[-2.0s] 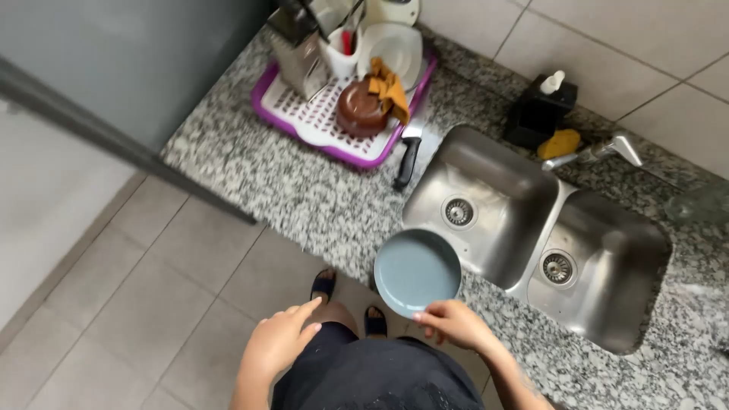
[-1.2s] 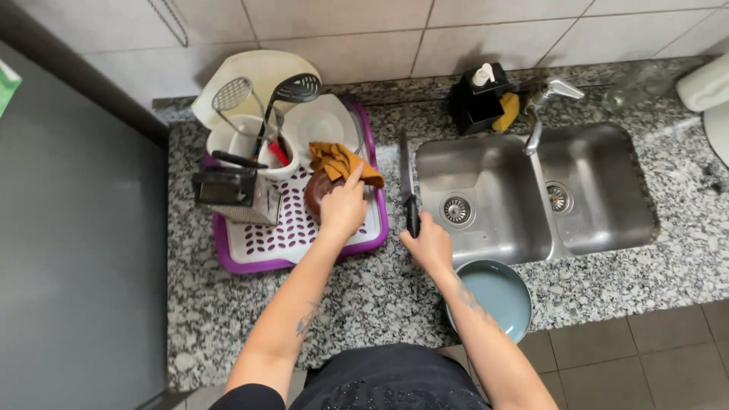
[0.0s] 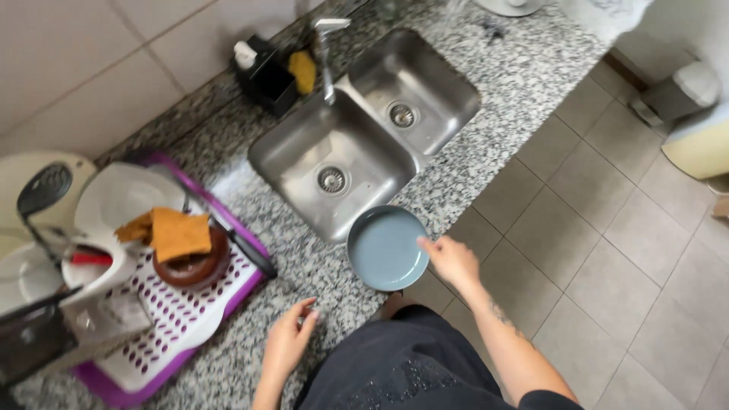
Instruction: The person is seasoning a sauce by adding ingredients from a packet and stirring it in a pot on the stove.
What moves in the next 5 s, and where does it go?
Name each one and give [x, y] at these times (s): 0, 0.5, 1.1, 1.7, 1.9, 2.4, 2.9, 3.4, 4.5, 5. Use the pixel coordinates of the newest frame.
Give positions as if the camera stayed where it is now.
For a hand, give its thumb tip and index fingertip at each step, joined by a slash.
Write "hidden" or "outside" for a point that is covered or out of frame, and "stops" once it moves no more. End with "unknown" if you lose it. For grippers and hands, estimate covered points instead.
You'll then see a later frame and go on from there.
blue-grey bowl: [388, 247] [434, 229] [527, 171] [606, 66] [595, 44] [580, 13] [575, 131] [586, 301] outside [234, 283]
orange cloth: [171, 233] [171, 233] [171, 233] [171, 233] [171, 233] [171, 233] [171, 233] [171, 233] [162, 224] [269, 210]
left hand: [317, 313]/[317, 301] [407, 245]/[389, 233] [503, 149]/[505, 158] [603, 46]/[594, 60] [590, 31]/[572, 29] outside/[551, 13] [606, 148]/[576, 157] [653, 353]/[601, 333] outside [162, 317]/[163, 286]
right hand: [419, 237]/[438, 260] [472, 242]/[466, 242] [604, 185]/[584, 182] [643, 75]/[632, 69] [625, 46]/[619, 41] outside [586, 70]/[570, 80] [543, 214]/[535, 225] [155, 206]/[135, 202] [260, 212]/[262, 196]

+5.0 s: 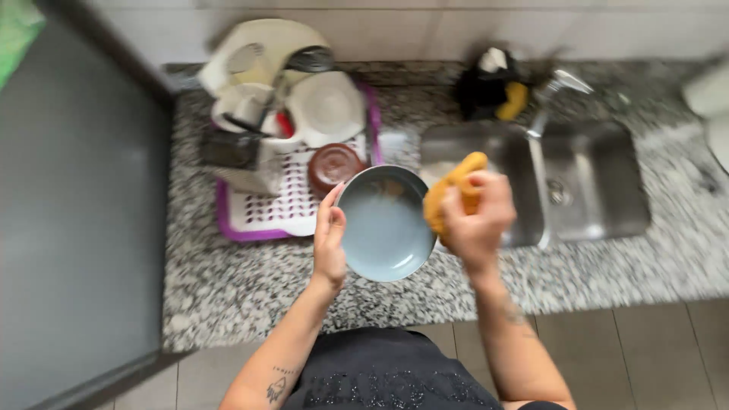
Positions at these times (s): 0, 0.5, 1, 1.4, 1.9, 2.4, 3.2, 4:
blue-grey bowl: [386, 223] [473, 241] [450, 249] [456, 238] [447, 231] [474, 283] [454, 279] [390, 241]
orange cloth: [451, 191] [481, 258] [497, 240] [510, 229] [568, 342] [545, 353] [517, 366] hidden
left hand: [334, 208]/[339, 186] [431, 207]/[441, 183] [420, 215]/[428, 183] [434, 201]/[438, 165] [395, 190]/[411, 166] [463, 234]/[449, 247] [446, 235]/[446, 231] [362, 240]/[371, 242]
right hand: [451, 189]/[466, 179] [465, 277]/[449, 260] [488, 249]/[482, 256] [486, 250]/[482, 240] [588, 320]/[551, 287] [537, 353]/[524, 318] [505, 297]/[482, 273] [548, 341]/[503, 315]

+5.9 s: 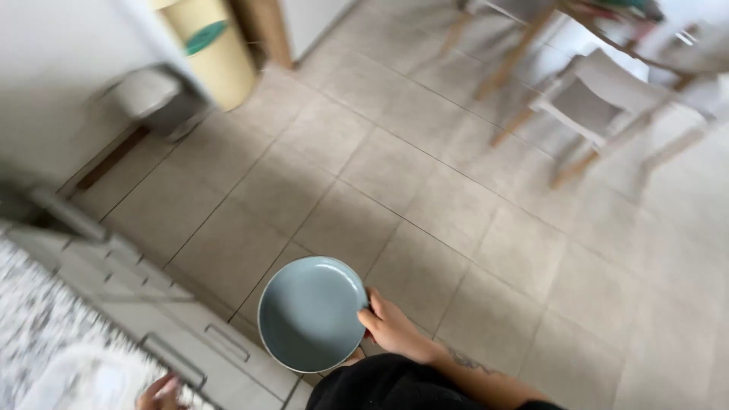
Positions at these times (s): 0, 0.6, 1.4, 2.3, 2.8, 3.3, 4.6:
blue-grey bowl: [313, 314] outside outside outside outside outside outside
right hand: [359, 312]/[354, 299] outside outside outside outside outside outside

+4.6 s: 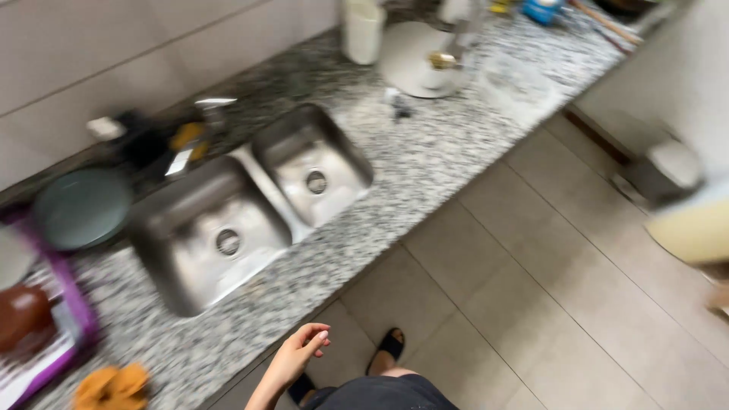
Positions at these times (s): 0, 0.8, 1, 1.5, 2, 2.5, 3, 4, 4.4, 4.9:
clear rectangular plastic container: [515, 87] [515, 87] [515, 87] [542, 118] [560, 186] [483, 260] outside [403, 362] [429, 300] [417, 288]
white cabinet door: hidden hidden hidden hidden [399, 256] [399, 256] [399, 256] [451, 257] [465, 241] [481, 227]
left hand: [324, 334]/[330, 329] [474, 208]/[471, 210] [500, 164]/[496, 168] [597, 82]/[551, 55] [659, 210]/[595, 183] [506, 314]/[483, 294] outside [387, 397]/[381, 378] [415, 314]/[409, 310] [400, 274]/[407, 279]
right hand: [448, 376]/[433, 388] [554, 142]/[545, 148] [552, 103]/[550, 116] [641, 82]/[637, 71] [718, 143]/[665, 135] [620, 202]/[573, 195] [399, 310]/[392, 303] [503, 284]/[505, 282] [527, 257]/[539, 254] [494, 282]/[498, 275]

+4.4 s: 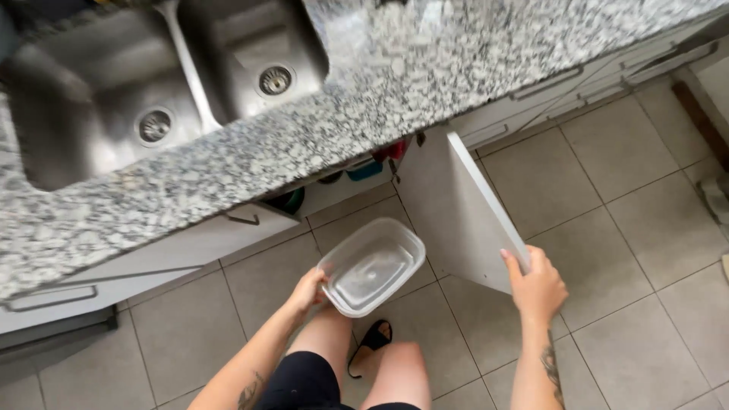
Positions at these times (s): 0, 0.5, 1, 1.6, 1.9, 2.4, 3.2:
clear rectangular plastic container: [371, 266] [384, 248] [404, 244] [400, 246] [390, 234] [366, 183] [371, 178]
translucent square plastic container: hidden hidden hidden [361, 205] [333, 233] [323, 231] [363, 176]
white cabinet door: [461, 211] [494, 201] stops
left hand: [330, 278]/[332, 271] [358, 226]/[365, 234] [369, 197]/[365, 190] [348, 226]/[352, 225] [325, 241]/[325, 237] [316, 253]/[318, 245] [352, 190]/[357, 188]
right hand: [503, 253]/[525, 254] [457, 270]/[466, 263] [429, 252]/[427, 248] [427, 245]/[428, 243] [417, 238]/[416, 237] [372, 194]/[383, 191] [381, 182]/[375, 178]

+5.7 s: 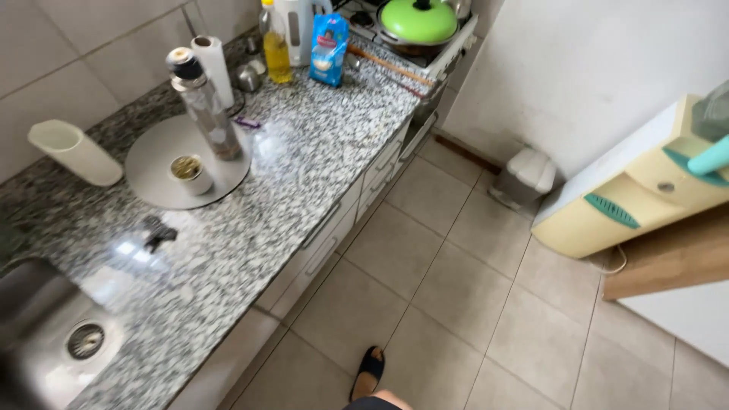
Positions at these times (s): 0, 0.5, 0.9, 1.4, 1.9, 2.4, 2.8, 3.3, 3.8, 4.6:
long wooden spoon: [390, 66] [390, 66] [390, 66] [376, 58] [405, 2] outside outside [472, 15] [441, 14] [450, 15]
green pot lid with black knob: [418, 19] [418, 19] [418, 19] [418, 19] [418, 19] [417, 19] outside outside outside outside

